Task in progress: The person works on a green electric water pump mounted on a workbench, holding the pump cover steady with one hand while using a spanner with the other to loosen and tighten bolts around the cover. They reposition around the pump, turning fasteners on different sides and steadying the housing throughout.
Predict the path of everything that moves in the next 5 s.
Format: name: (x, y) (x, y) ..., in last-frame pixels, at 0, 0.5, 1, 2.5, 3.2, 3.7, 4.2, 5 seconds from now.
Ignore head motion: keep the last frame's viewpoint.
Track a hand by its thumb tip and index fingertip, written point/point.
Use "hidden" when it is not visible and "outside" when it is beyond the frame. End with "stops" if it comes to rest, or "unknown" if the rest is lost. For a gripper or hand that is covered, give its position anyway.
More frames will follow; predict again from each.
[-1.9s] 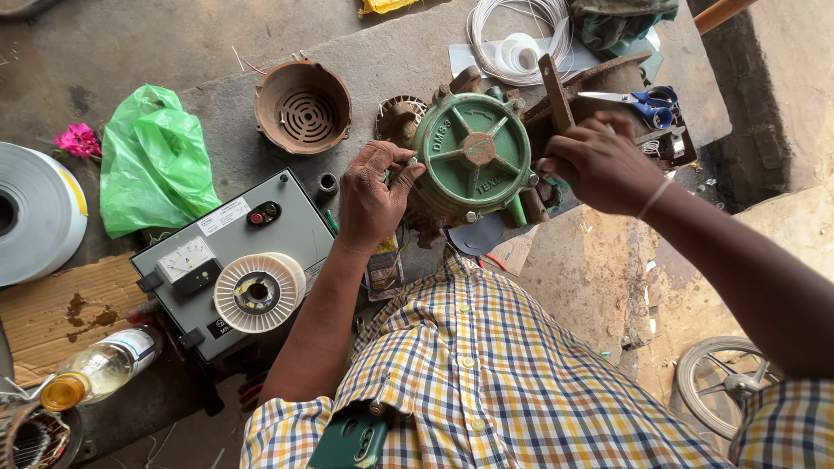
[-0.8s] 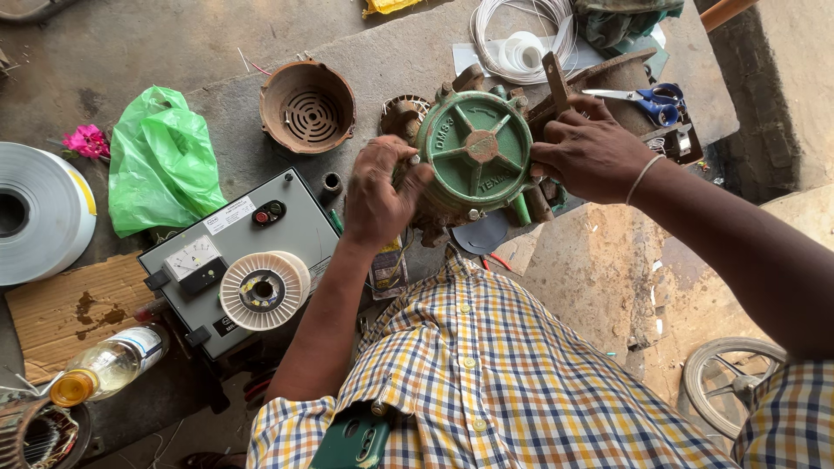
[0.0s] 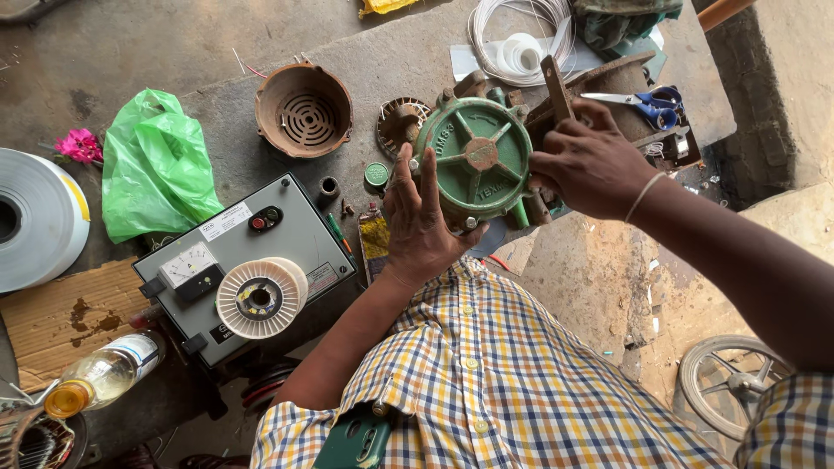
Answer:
steel spanner: hidden (558, 183) (552, 231) hidden hidden (542, 233) (558, 195) (557, 215)
right hand: (537, 178)/(543, 173) (545, 181)/(555, 189) (549, 182)/(541, 207) (536, 182)/(530, 172) (547, 184)/(554, 191) (549, 186)/(537, 205) (545, 183)/(548, 205) (543, 190)/(545, 218)

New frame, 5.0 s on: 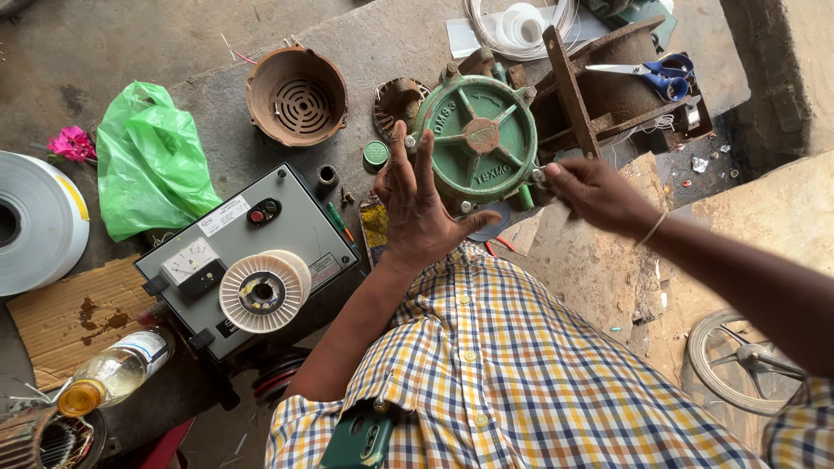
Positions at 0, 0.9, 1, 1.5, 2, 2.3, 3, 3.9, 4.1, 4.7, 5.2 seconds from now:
green electric water pump: (480, 138) (478, 138) (479, 138) (479, 138) (477, 138) (476, 138) (474, 137) (470, 140) (463, 139) (458, 134) (448, 137)
steel spanner: (563, 195) (555, 199) (560, 176) (555, 197) (556, 166) (549, 166) hidden (566, 159) (573, 111) (469, 56) (458, 53)
left hand: (494, 222)/(423, 133) (491, 214)/(425, 128) (490, 216)/(425, 130) (491, 213)/(427, 128) (489, 216)/(416, 127) (487, 214)/(416, 127) (484, 214)/(413, 126) (435, 214)/(403, 99) (424, 203)/(399, 105) (462, 114)/(416, 84) (452, 112)/(405, 85)
right hand: (548, 169)/(550, 199) (547, 175)/(546, 203) (542, 177)/(561, 195) (535, 172)/(529, 202) (538, 177)/(562, 184) (529, 178)/(537, 179) (529, 177)/(547, 176) (559, 161)/(553, 172) (560, 110)/(559, 117) (469, 66)/(466, 57) (457, 63)/(454, 56)

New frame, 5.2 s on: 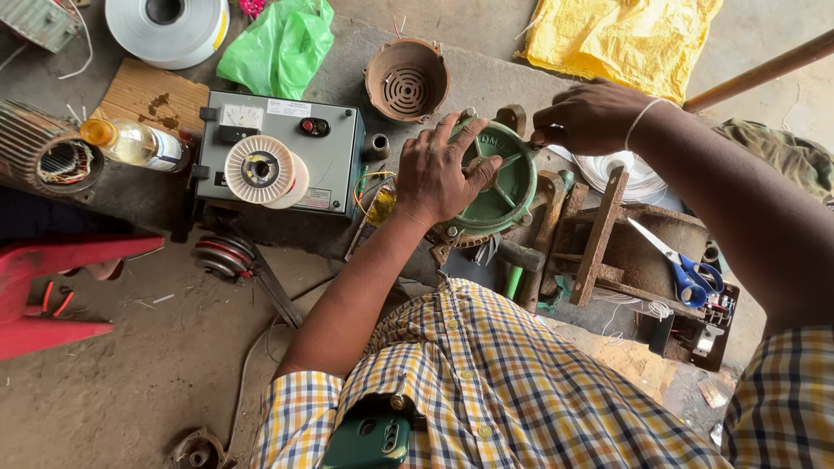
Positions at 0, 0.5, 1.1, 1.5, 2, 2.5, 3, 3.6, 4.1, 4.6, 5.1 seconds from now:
steel spanner: (543, 134) (568, 162) (560, 136) (555, 121) (573, 157) (566, 186) (544, 215) (555, 154) (562, 157) (568, 160) (558, 217)
left hand: (498, 162)/(481, 119) (483, 149)/(464, 118) (435, 149)/(428, 123) (427, 156)/(434, 137) (486, 149)/(473, 122) (509, 183)/(485, 120) (503, 183)/(489, 123) (506, 185)/(488, 124) (505, 188)/(490, 127) stops
right hand: (535, 139)/(540, 136) (566, 197)/(584, 192) (455, 156)/(462, 144) (545, 73)/(545, 83) (565, 168)/(577, 152) (544, 182)/(542, 195) (554, 179)/(541, 201) (543, 168)/(543, 166) (545, 181)/(539, 176) (541, 179)/(567, 174) (556, 183)/(546, 191)

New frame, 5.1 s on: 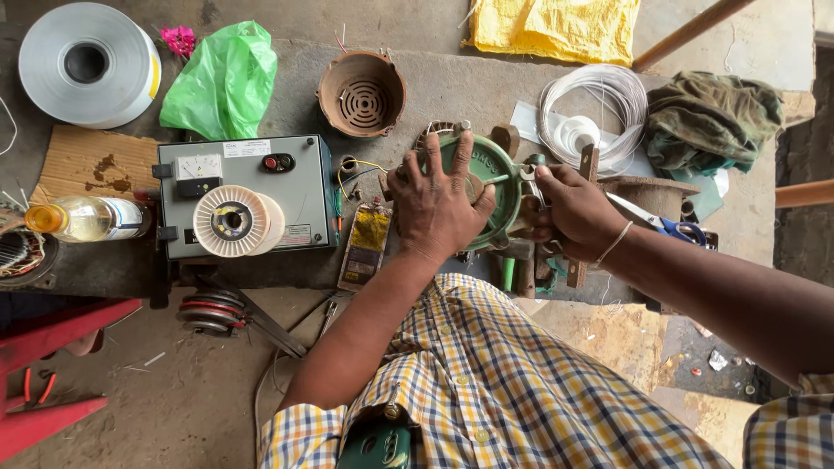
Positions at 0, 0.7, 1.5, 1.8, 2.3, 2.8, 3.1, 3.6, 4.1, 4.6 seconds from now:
green electric water pump: (467, 189) (427, 192) (447, 183) (454, 179) (457, 181) (463, 182) stops
steel spanner: (541, 206) (509, 191) (512, 143) (524, 137) (532, 160) (533, 199) (555, 137) (526, 142) (535, 141) (543, 140)
left hand: (488, 188)/(463, 129) (442, 187)/(417, 125) (466, 176)/(436, 117) (474, 178)/(443, 117) (483, 179)/(448, 120) (487, 178)/(452, 118) stops
right hand: (532, 174)/(523, 183) (515, 195)/(504, 196) (504, 151)/(511, 152) (510, 153)/(513, 150) (518, 164)/(530, 161) (547, 167)/(537, 169) (538, 148)/(547, 149) (520, 156)/(519, 153) (520, 161)/(513, 155) (537, 140)/(552, 119)

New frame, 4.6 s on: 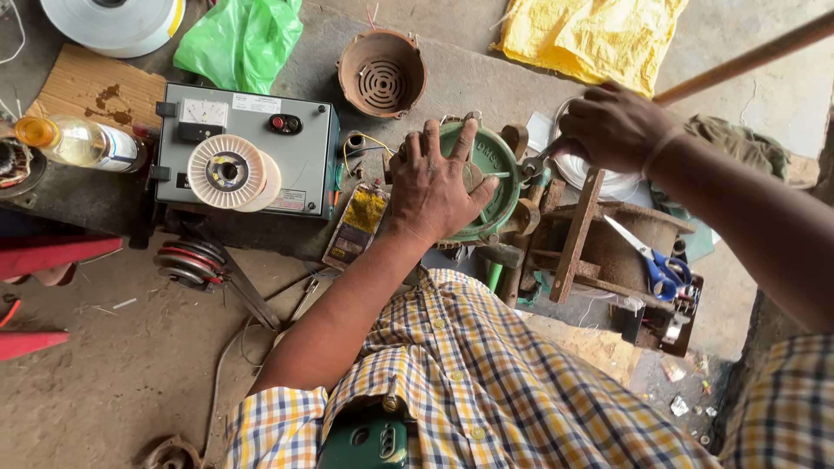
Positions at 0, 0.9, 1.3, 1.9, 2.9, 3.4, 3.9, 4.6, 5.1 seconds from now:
steel spanner: (553, 151) (526, 159) (514, 162) (553, 191) (583, 191) (543, 257) (517, 231) (533, 230) (474, 306)
left hand: (493, 182)/(470, 115) (498, 187)/(459, 113) (483, 185)/(445, 117) (484, 178)/(443, 112) (494, 180)/(459, 113) (489, 254)/(487, 219) (473, 233)/(508, 205) (474, 211)/(500, 191) (487, 246)/(508, 229)
right hand: (547, 150)/(566, 132) (487, 232)/(478, 208) (459, 133)/(456, 115) (570, 219)/(572, 216) (607, 171)/(635, 151) (547, 268)/(539, 242) (503, 237)/(510, 233) (506, 248)/(519, 241) (495, 286)/(480, 290)

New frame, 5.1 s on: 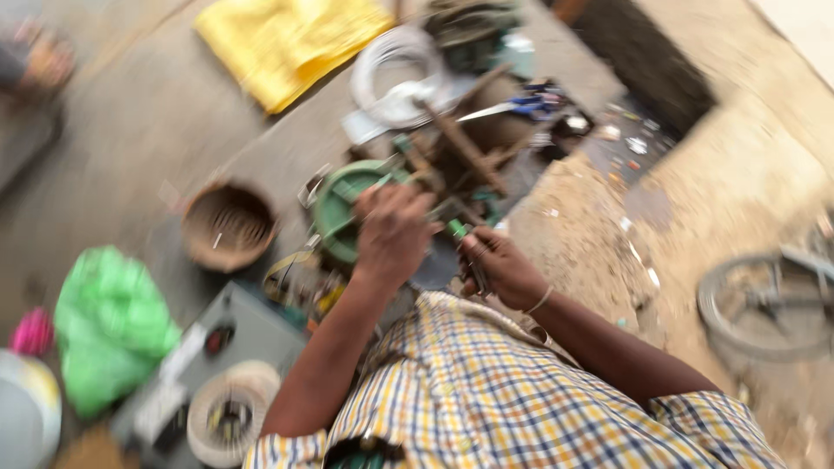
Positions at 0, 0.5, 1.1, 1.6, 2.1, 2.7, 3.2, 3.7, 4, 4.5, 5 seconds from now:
steel spanner: (474, 267) (471, 257) hidden hidden hidden hidden (341, 289) hidden hidden hidden hidden
left hand: (432, 229)/(428, 204) (417, 224)/(413, 209) (360, 264)/(352, 238) outside outside outside outside outside outside outside outside
right hand: (468, 241)/(464, 254) (472, 260)/(468, 269) (464, 157)/(453, 161) (392, 162)/(381, 164) (404, 152)/(389, 151) (502, 199)/(481, 186) (334, 299)/(326, 292) (361, 283)/(351, 278) (396, 278)/(387, 273) (401, 276)/(390, 271) (414, 268)/(402, 263)

